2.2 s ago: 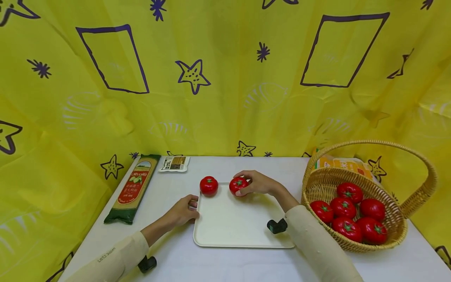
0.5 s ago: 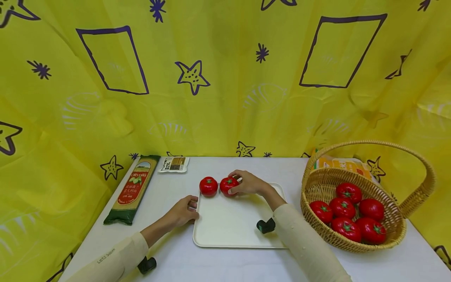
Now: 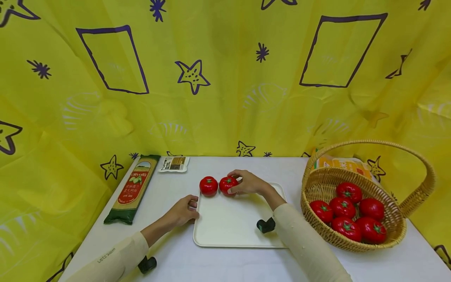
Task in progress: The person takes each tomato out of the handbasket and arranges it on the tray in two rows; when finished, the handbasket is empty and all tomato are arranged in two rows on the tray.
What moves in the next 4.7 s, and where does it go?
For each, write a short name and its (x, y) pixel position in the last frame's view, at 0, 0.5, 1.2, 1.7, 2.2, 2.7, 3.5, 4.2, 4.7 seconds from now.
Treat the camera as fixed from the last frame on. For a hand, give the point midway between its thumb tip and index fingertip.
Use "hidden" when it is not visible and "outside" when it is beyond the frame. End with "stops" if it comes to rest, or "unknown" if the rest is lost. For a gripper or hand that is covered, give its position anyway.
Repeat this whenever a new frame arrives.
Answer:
right hand: (231, 185) (231, 184) (232, 184) (238, 180) (246, 182) (261, 188) (306, 199) (330, 189) (334, 178)

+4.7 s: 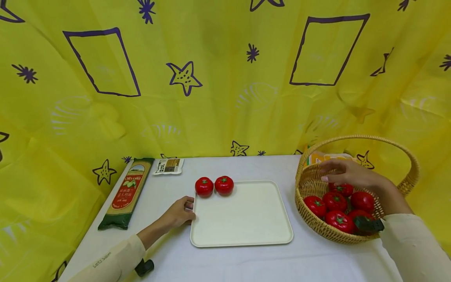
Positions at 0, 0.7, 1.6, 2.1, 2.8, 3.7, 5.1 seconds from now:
red tomato: (341, 188) (341, 188) (344, 186) (341, 187) (334, 184) (331, 184) (330, 176)
right hand: (326, 173) (332, 172) (339, 173) (341, 178) (335, 182) (333, 183) (334, 171)

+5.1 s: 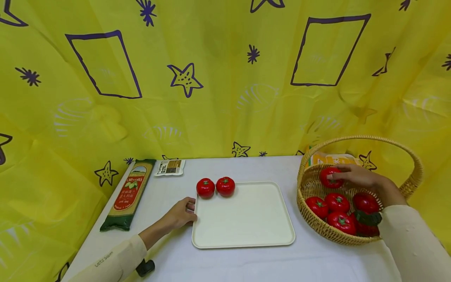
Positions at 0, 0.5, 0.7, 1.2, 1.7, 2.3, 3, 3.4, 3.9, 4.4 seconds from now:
red tomato: (331, 177) (332, 179) (331, 181) (331, 183) (331, 188) (326, 193) (311, 198) (308, 195) (293, 186) (278, 181)
right hand: (335, 172) (331, 173) (329, 174) (329, 179) (330, 189) (325, 194) (310, 201) (306, 197) (292, 188) (275, 183)

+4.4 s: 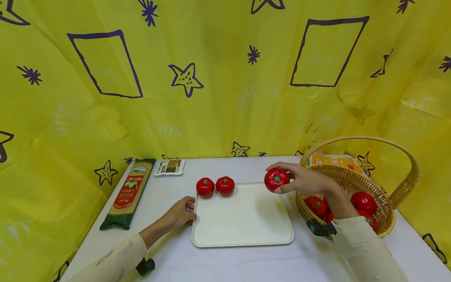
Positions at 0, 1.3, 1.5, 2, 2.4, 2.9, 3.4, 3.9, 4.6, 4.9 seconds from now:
red tomato: (277, 180) (252, 179) (251, 179) (248, 182) (247, 183) stops
right hand: (275, 182) (250, 179) (250, 179) (248, 181) (247, 181) (248, 182) (247, 183) (247, 183) (250, 182) (252, 180)

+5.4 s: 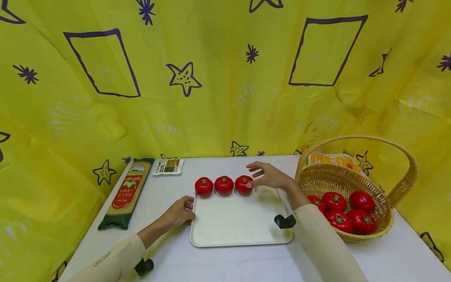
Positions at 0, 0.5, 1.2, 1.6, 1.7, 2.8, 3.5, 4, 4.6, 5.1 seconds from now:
red tomato: (334, 202) (334, 202) (334, 202) (334, 202) (334, 202) (334, 201) (330, 195) (328, 194) (328, 191) (328, 190)
right hand: (251, 176) (261, 179) (289, 189) (308, 188) (312, 185) (330, 195) (329, 194) (328, 193) (328, 190) (328, 188)

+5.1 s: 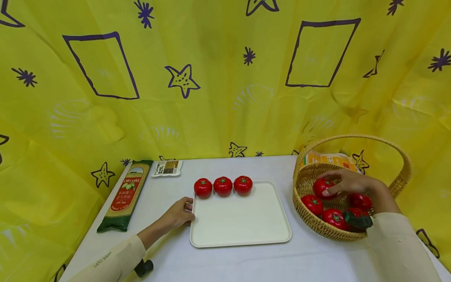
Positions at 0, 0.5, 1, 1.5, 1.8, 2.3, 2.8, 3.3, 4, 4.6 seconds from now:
red tomato: (325, 189) (324, 189) (323, 191) (321, 192) (320, 192) (311, 194) (299, 191) (281, 188) (266, 182) (265, 181)
right hand: (325, 187) (324, 187) (325, 188) (322, 190) (320, 191) (310, 192) (298, 190) (280, 185) (267, 180) (265, 179)

